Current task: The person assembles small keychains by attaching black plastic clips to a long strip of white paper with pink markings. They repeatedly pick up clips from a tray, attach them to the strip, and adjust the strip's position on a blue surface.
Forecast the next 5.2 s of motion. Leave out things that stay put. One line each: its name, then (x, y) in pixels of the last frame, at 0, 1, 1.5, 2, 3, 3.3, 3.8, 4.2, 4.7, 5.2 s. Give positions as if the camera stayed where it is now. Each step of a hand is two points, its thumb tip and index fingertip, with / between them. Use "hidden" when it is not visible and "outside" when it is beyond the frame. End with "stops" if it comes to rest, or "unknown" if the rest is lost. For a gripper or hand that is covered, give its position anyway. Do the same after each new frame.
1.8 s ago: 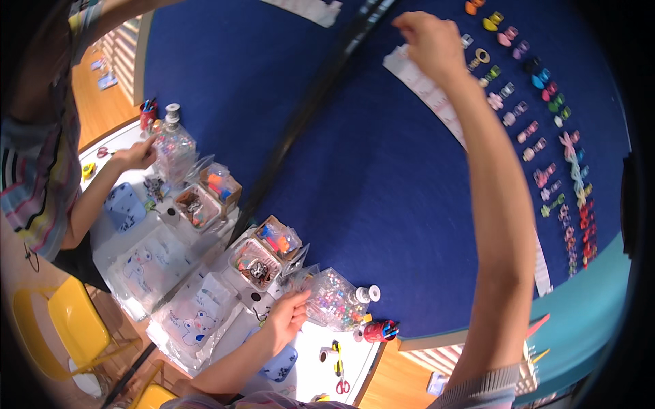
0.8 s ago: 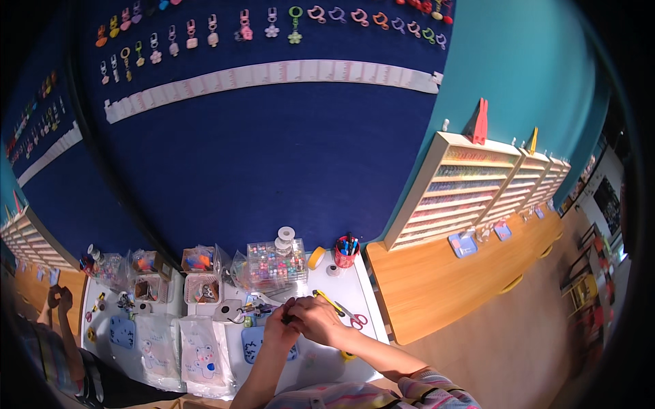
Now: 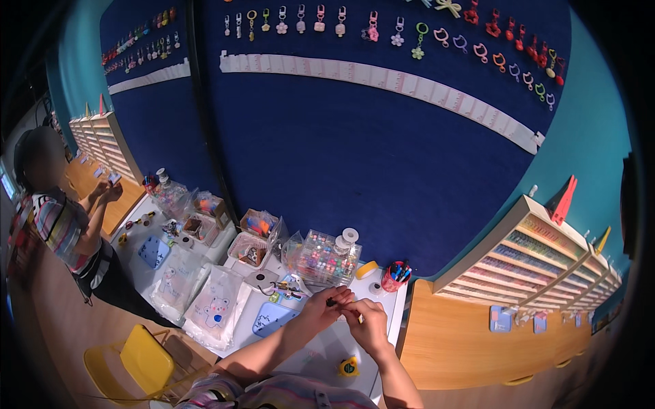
white paper strip with pink markings: (362, 75) (362, 75) (362, 75) (371, 72) (374, 75) (373, 74) (374, 75) (379, 73) (369, 74) (363, 73)
black push pin: (342, 307) (340, 301) (376, 199) (314, 103) (301, 90) (292, 90) (299, 88) (331, 83) (368, 88) (371, 89)
left hand: (337, 286)/(347, 288) (336, 283)/(348, 286) (299, 183)/(308, 175) (305, 86)/(302, 62) (284, 82)/(278, 59) (282, 82)/(278, 58) (282, 82)/(280, 58) (283, 83)/(279, 59) (280, 83)/(274, 58) (332, 106)/(352, 80)
right hand: (346, 313)/(346, 309) (346, 299)/(348, 295) (379, 204)/(382, 200) (319, 103)/(319, 96) (306, 90)/(306, 85) (297, 89)/(298, 85) (303, 88)/(305, 84) (334, 81)/(333, 75) (372, 87)/(372, 83) (374, 90)/(376, 84)

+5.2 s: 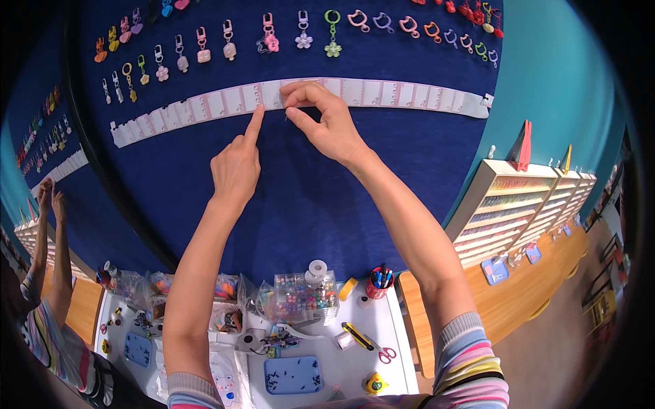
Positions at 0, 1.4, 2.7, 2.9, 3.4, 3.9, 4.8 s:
black push pin: (287, 112) (451, 109) (468, 105) (437, 112) (364, 120) (444, 114) (448, 115)
left hand: (247, 146)/(261, 108) (246, 144)/(250, 107) (257, 143)/(250, 107) (258, 144)/(250, 106) (262, 144)/(252, 108) (260, 143)/(249, 107) (410, 111)/(444, 97)
right hand: (290, 113)/(291, 105) (454, 110)/(457, 105) (470, 106)/(472, 106) (442, 112)/(443, 108) (369, 122)/(371, 115) (448, 114)/(447, 110) (453, 115)/(453, 111)

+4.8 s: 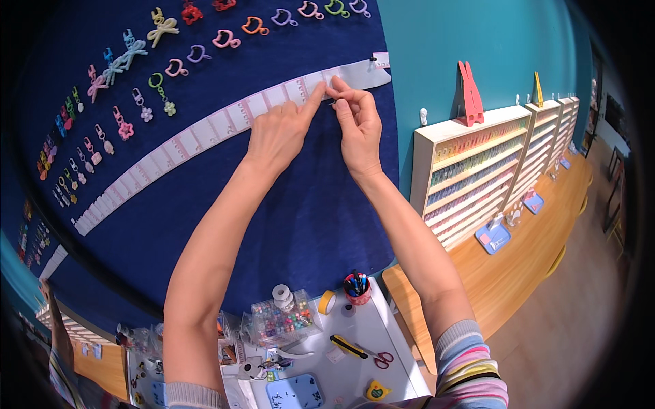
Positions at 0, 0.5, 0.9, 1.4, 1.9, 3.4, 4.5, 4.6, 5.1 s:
black push pin: (335, 102) (381, 101) (391, 95) (399, 64) hidden hidden hidden hidden hidden
right hand: (340, 99)/(339, 95) (386, 97)/(384, 98) (394, 94)/(393, 93) (400, 62)/(396, 57) (387, 53)/(391, 49) (390, 55)/(393, 55) (387, 53)/(391, 53) stops

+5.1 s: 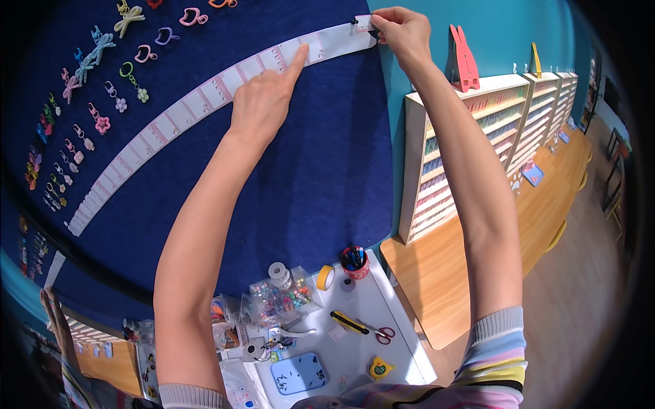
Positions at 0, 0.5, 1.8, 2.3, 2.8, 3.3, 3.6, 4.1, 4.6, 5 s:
white paper strip with pink markings: (135, 153) (135, 151) (123, 166) stops
black push pin: hidden hidden (309, 334) (276, 339) (169, 161) (148, 125) stops
handful of black push pins: hidden hidden (307, 365) (260, 367) (265, 390) (261, 388) (268, 385) (262, 385) stops
left hand: (274, 86)/(305, 47) (275, 86)/(305, 46) (299, 346)/(304, 347) (258, 351)/(263, 353) (260, 374)/(268, 373) (255, 376)/(259, 377) (263, 372)/(271, 374) (257, 373)/(264, 375) stops
right hand: (373, 14)/(373, 15) (356, 35)/(356, 28) (304, 343)/(301, 338) (263, 347)/(264, 343) (128, 200)/(119, 202) (109, 168)/(103, 171) stops

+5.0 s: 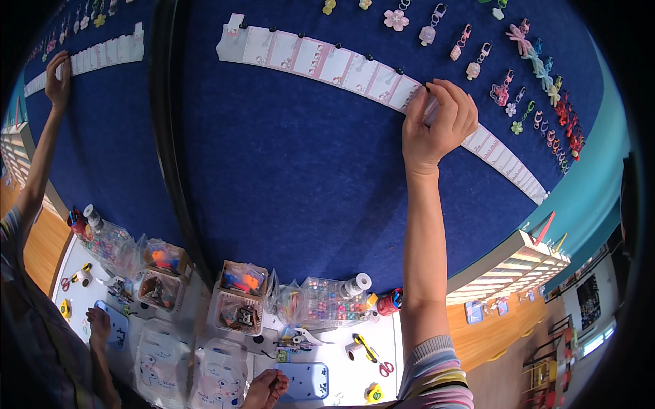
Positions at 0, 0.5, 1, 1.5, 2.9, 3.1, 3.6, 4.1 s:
black push pin: (425, 85) (424, 84) (423, 83) (438, 91) stops
black push pin: hidden hidden hidden hidden (320, 354) (317, 348) (454, 134) (447, 95)
left hand: (272, 370)/(280, 374) (272, 369)/(279, 373) (272, 369)/(280, 373) (265, 371)/(274, 376) (313, 357)/(319, 358) (309, 351)/(313, 351) (289, 361)/(295, 364) (278, 365)/(283, 368)
right hand: (426, 88)/(433, 86) (425, 87)/(431, 83) (423, 85)/(428, 82) (434, 92)/(461, 77) (329, 360)/(328, 354) (324, 353)/(322, 347) (453, 136)/(462, 136) (445, 99)/(452, 95)

